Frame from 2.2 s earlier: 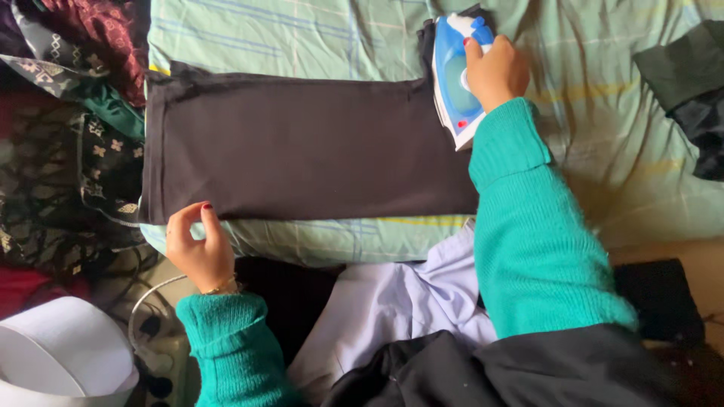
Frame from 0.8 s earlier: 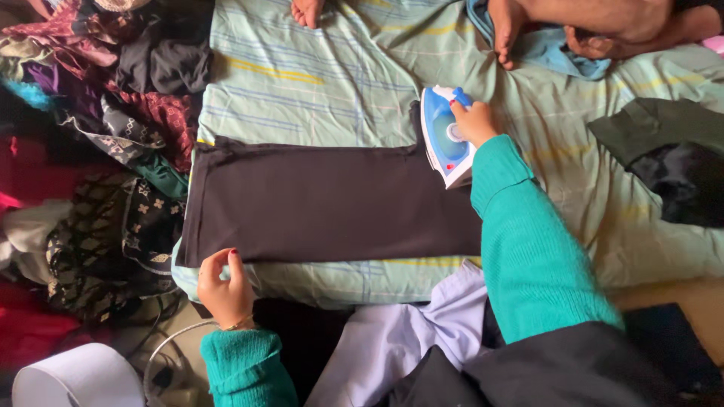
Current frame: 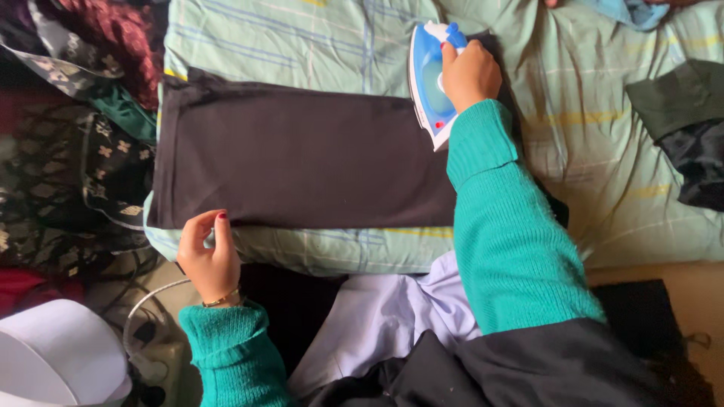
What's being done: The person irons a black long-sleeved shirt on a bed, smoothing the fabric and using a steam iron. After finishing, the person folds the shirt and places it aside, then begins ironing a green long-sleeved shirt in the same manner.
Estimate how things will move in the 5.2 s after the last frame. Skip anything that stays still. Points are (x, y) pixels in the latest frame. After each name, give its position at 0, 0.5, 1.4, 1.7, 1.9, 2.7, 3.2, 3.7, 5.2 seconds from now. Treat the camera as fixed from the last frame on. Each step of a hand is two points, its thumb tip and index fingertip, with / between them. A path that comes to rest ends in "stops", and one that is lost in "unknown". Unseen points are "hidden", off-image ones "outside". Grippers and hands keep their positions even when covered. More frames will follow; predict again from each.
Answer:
blue and white steam iron: (438, 84) (503, 107) (638, 207) (638, 207) (638, 207) (638, 207) (638, 207) (638, 207) (535, 180)
black long-sleeved shirt: (328, 158) (328, 158) (363, 164) (364, 166) (365, 163) (394, 165) (379, 173) (380, 175) (370, 176)
left hand: (219, 215)/(218, 211) (202, 218)/(203, 216) (187, 113)/(155, 100) (194, 122)/(168, 104) (176, 104)/(173, 96) (159, 169)/(145, 162) (185, 184)/(172, 188) (209, 185)/(184, 188) (390, 205)/(378, 171)
right hand: (447, 45)/(465, 59) (518, 66)/(522, 86) (500, 124)/(515, 115) (485, 129)/(502, 123) (508, 127)/(508, 126) (558, 189)/(579, 187) (532, 189)/(542, 207) (520, 195)/(534, 208) (545, 160)/(560, 167)

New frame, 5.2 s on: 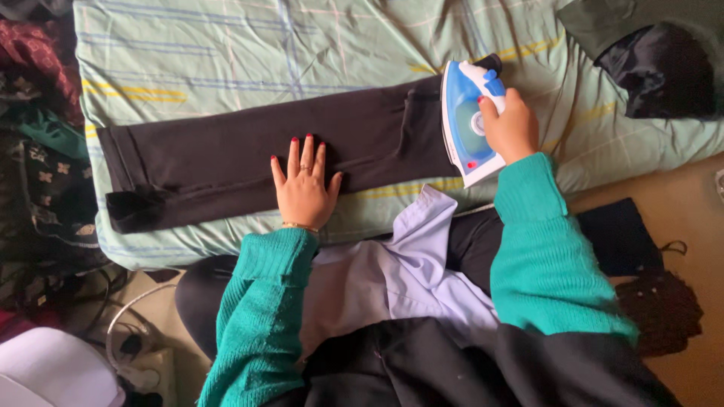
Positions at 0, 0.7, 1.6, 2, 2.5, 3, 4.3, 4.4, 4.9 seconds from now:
blue and white steam iron: (476, 121) (474, 116) (427, 125) (435, 126) (449, 131) (463, 121) (484, 126) (486, 124) (423, 164)
left hand: (340, 174)/(321, 143) (338, 176)/(320, 146) (339, 175)/(321, 146) (339, 174)/(321, 145) (338, 175)/(322, 146) (338, 176)/(321, 145) (338, 174)/(322, 145) (338, 174)/(322, 146) (241, 189)/(227, 181)
right hand: (482, 99)/(499, 104) (479, 88)/(496, 94) (430, 100)/(443, 96) (440, 106)/(453, 96) (454, 112)/(467, 96) (470, 96)/(471, 95) (494, 103)/(506, 98) (498, 107)/(504, 111) (432, 154)/(446, 136)

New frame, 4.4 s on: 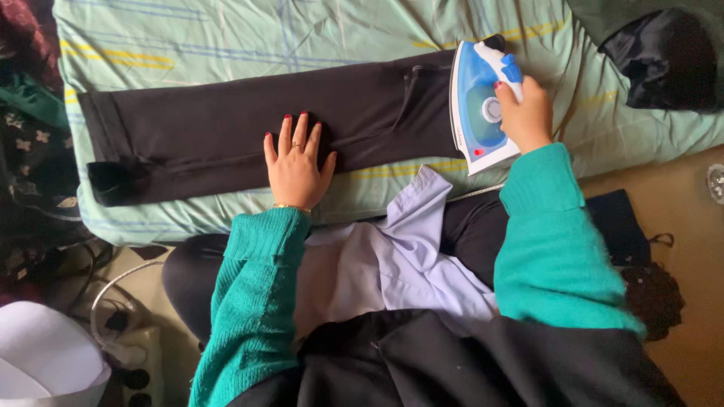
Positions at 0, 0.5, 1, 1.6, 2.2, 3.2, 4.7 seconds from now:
blue and white steam iron: (486, 107) (423, 144) (383, 148) (332, 156) (287, 163) (214, 181) (190, 118)
left hand: (334, 153)/(317, 124) (232, 165)/(218, 157) (177, 170)/(145, 154) (112, 177)/(106, 192) (133, 181)/(101, 198) (23, 206)/(59, 220) (71, 196)/(76, 200)
right hand: (500, 90)/(505, 95) (430, 135)/(447, 117) (385, 153)/(406, 131) (335, 162)/(357, 136) (296, 170)/(315, 139) (212, 186)/(239, 154) (180, 85)/(195, 85)

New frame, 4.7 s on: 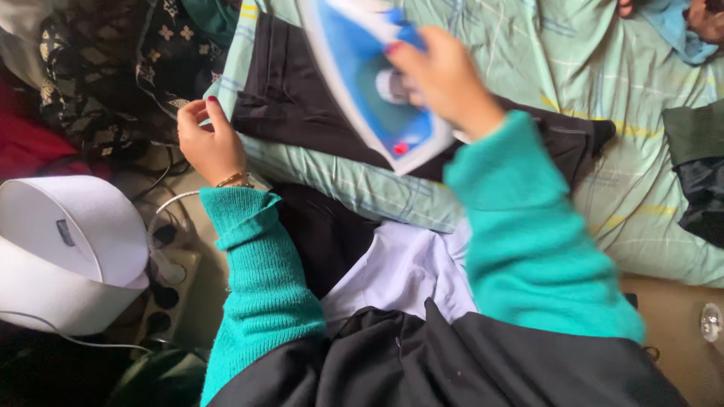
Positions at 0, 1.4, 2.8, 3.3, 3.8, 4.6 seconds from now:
blue and white steam iron: (379, 79) (479, 125) (330, 42) (416, 68) (456, 120) (345, 93)
left hand: (209, 99)/(206, 104) (278, 55)/(255, 63) (256, 76)/(246, 90) (259, 80)/(238, 89) (255, 78)/(236, 88) (247, 71)/(242, 91)
right hand: (396, 49)/(398, 53) (486, 125)/(504, 106) (322, 22)/(343, 10) (415, 54)/(445, 40) (461, 120)/(484, 103) (343, 92)/(373, 72)

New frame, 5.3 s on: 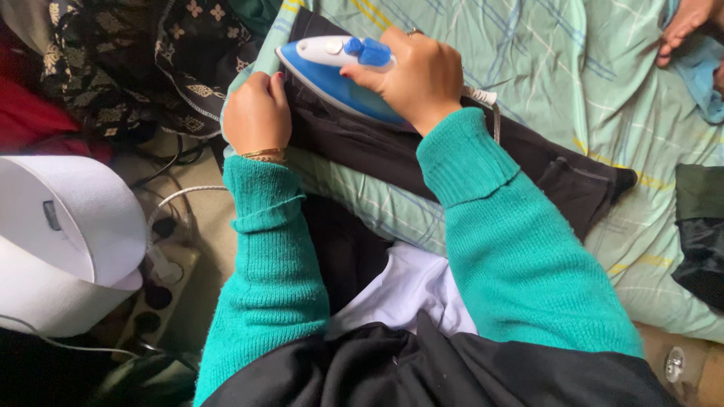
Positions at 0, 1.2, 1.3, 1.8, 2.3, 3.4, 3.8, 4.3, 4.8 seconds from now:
blue and white steam iron: (351, 77) (593, 216) (591, 215) (589, 202) (643, 258) (666, 278) (681, 292) stops
black long-sleeved shirt: (436, 140) (436, 140) (436, 140) (436, 140) (436, 140) (436, 140) (441, 136) (523, 175) (498, 168)
left hand: (278, 73)/(271, 93) (266, 69)/(253, 94) (260, 69)/(249, 92) (243, 90)/(226, 85) (274, 168)/(267, 146) (258, 123)/(270, 112) (264, 90)/(271, 91) (571, 146)/(584, 137) (553, 253)/(568, 241)
right hand: (345, 74)/(388, 56) (605, 200)/(612, 210) (603, 199)/(608, 209) (608, 177)/(609, 187) (668, 242)/(662, 249) (618, 273)/(627, 272) (631, 300)/(662, 322) (622, 326)/(650, 335) (559, 261)/(559, 253)

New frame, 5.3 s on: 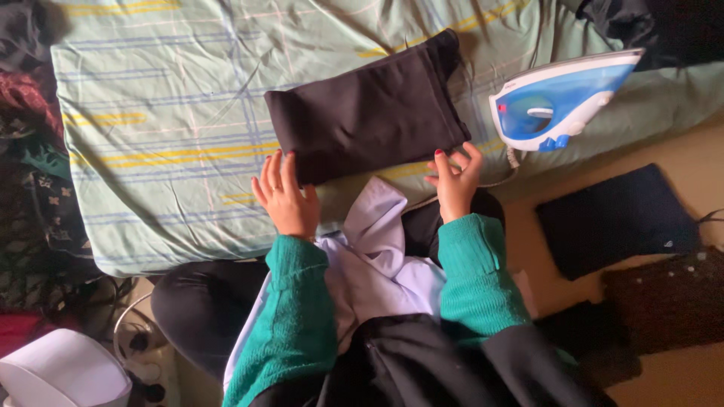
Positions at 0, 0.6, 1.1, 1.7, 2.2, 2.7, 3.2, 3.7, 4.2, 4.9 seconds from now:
black long-sleeved shirt: (368, 116) (371, 132) (370, 137) (374, 136) (375, 140) (377, 139) (355, 140) (362, 170) (378, 223) (484, 311)
left hand: (308, 184)/(291, 152) (318, 211)/(318, 183) (287, 149)/(276, 143) (269, 148)/(265, 150) (268, 156)/(262, 148) (318, 135)/(298, 130) (312, 134)/(305, 123) (313, 199)/(324, 188) (350, 268)/(363, 230) (459, 394)/(496, 327)
right hand: (439, 154)/(463, 143) (441, 146)/(477, 133) (408, 191)/(431, 176) (323, 228)/(324, 238) (342, 225)/(343, 225) (367, 191)/(373, 185) (360, 178)/(390, 163) (396, 219)/(406, 190) (435, 281)/(443, 226) (549, 402)/(566, 326)

